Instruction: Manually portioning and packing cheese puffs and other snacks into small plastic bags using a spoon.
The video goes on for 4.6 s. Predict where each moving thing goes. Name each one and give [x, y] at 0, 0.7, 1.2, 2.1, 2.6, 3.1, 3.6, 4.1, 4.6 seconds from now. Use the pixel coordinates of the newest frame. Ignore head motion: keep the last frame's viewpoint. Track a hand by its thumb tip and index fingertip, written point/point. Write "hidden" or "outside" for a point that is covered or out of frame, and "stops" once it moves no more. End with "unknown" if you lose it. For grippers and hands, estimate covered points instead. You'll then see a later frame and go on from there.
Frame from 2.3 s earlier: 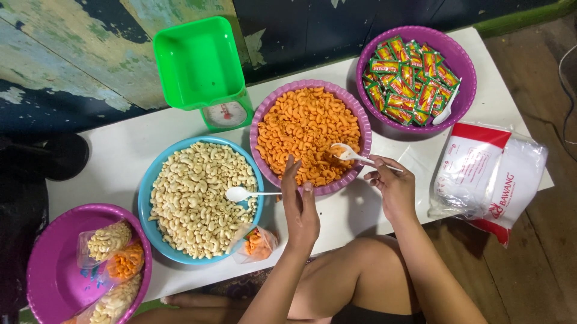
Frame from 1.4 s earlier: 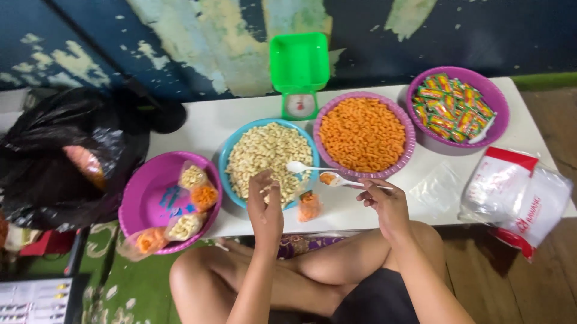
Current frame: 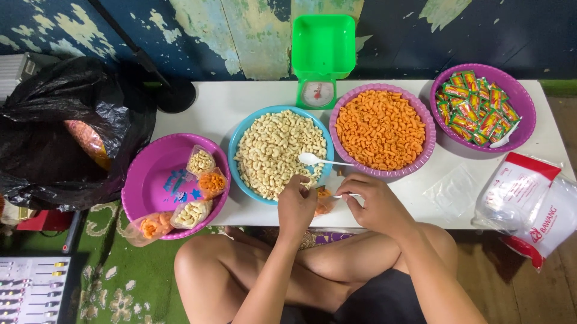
white plastic spoon: [338, 196] [333, 190] [333, 190] [335, 194] [334, 194] [347, 191] [359, 212] [376, 199] [409, 157]
left hand: [309, 191]/[307, 183] [308, 192]/[308, 184] [310, 192]/[310, 185] [307, 195]/[307, 185] [309, 194]/[307, 186] [294, 198]/[292, 189] [310, 222]/[303, 204] [326, 196]/[324, 175] [374, 144]/[362, 132]
right hand: [345, 193]/[339, 199] [341, 190]/[334, 193] [341, 190]/[333, 192] [338, 195]/[332, 194] [339, 194]/[333, 194] [359, 194]/[354, 189] [377, 219]/[372, 213] [397, 210]/[389, 202] [424, 164]/[417, 158]

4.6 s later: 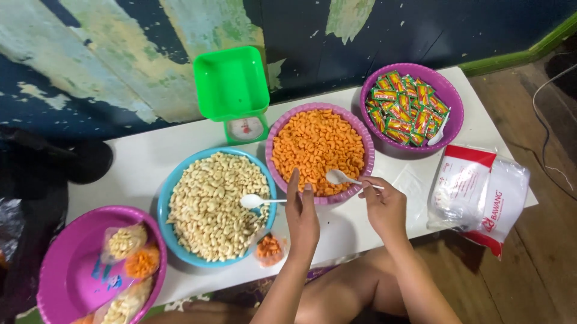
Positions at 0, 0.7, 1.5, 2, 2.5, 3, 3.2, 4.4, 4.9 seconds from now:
white plastic spoon: [352, 181] [336, 175] [333, 174] [317, 205] [295, 230] [291, 256] [285, 253] stops
left hand: [308, 185]/[296, 169] [294, 174]/[286, 161] [294, 178]/[288, 164] [259, 233]/[250, 205] [228, 270]/[227, 242] [227, 264]/[230, 242] [259, 243]/[248, 235] [257, 252]/[255, 239] [259, 252]/[257, 241]
right hand: [368, 186]/[360, 181] [356, 180]/[349, 175] [351, 177]/[346, 171] [337, 204]/[332, 202] [314, 231]/[304, 226] [297, 255]/[285, 256] [290, 252]/[281, 255] [290, 251]/[282, 256] [290, 255]/[282, 261]

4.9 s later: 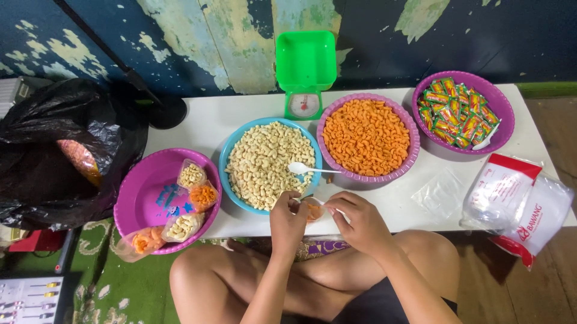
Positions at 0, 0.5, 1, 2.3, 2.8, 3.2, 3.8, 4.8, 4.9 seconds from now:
white plastic spoon: [325, 203] [330, 206] [385, 180] [397, 168] [379, 176] [336, 195] [330, 202] [330, 207] [329, 208]
small clear bag of orange puffs: [312, 211] [313, 211] hidden [321, 188] [315, 199] [311, 207] stops
left hand: [302, 204]/[300, 197] [299, 203]/[295, 197] [328, 175]/[319, 157] [359, 146]/[351, 134] [318, 166]/[326, 153] [303, 200]/[291, 194] [301, 204]/[297, 193] stops
right hand: [331, 208]/[324, 212] [333, 207]/[326, 212] [406, 184]/[396, 182] [417, 171]/[409, 169] [399, 177]/[392, 173] [350, 196]/[342, 191] [339, 205]/[332, 206] [332, 208]/[330, 211] [332, 208]/[329, 213]

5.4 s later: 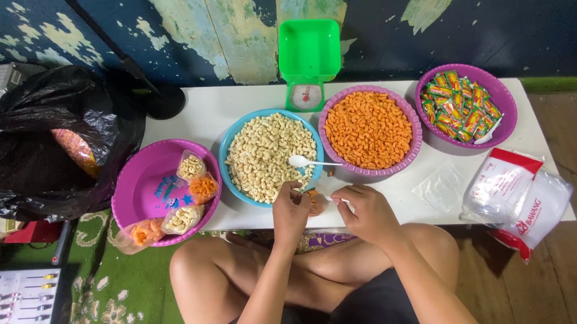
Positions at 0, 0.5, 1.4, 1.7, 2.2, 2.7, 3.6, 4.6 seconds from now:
white plastic spoon: [332, 200] [328, 202] [327, 194] [326, 195] [325, 196] [330, 193] [332, 194] [416, 169]
left hand: [303, 198]/[300, 187] [303, 198]/[300, 187] [302, 197]/[301, 187] [302, 197]/[301, 187] [302, 197]/[300, 187] [302, 196]/[300, 187] [302, 196]/[297, 185] [360, 163]/[350, 142]
right hand: [339, 201]/[335, 204] [333, 202]/[330, 206] [333, 194]/[328, 196] [332, 194]/[327, 197] [329, 194]/[324, 198] [337, 192]/[333, 194] [339, 193]/[334, 195] [433, 174]/[425, 172]

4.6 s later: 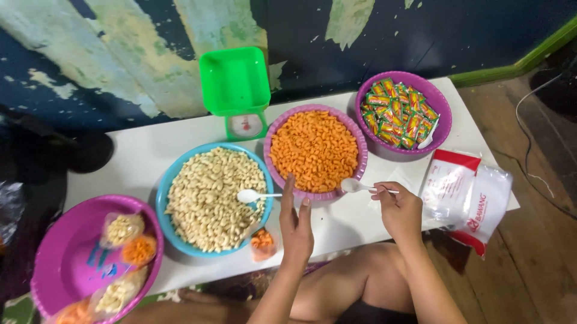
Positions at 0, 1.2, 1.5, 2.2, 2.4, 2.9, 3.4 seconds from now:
white plastic spoon: [366, 188] [355, 178] [355, 179] [283, 230] [277, 244] [272, 240] [271, 243]
left hand: [305, 199]/[293, 176] [303, 179]/[296, 163] [303, 186]/[296, 166] [237, 239]/[228, 229] [255, 237]/[245, 229] [253, 242]/[250, 230] [253, 238]/[251, 229]
right hand: [383, 192]/[374, 190] [373, 180]/[365, 177] [375, 181]/[367, 178] [297, 229]/[289, 225] [284, 243]/[276, 243] [275, 241]/[268, 241] [277, 244]/[273, 241]

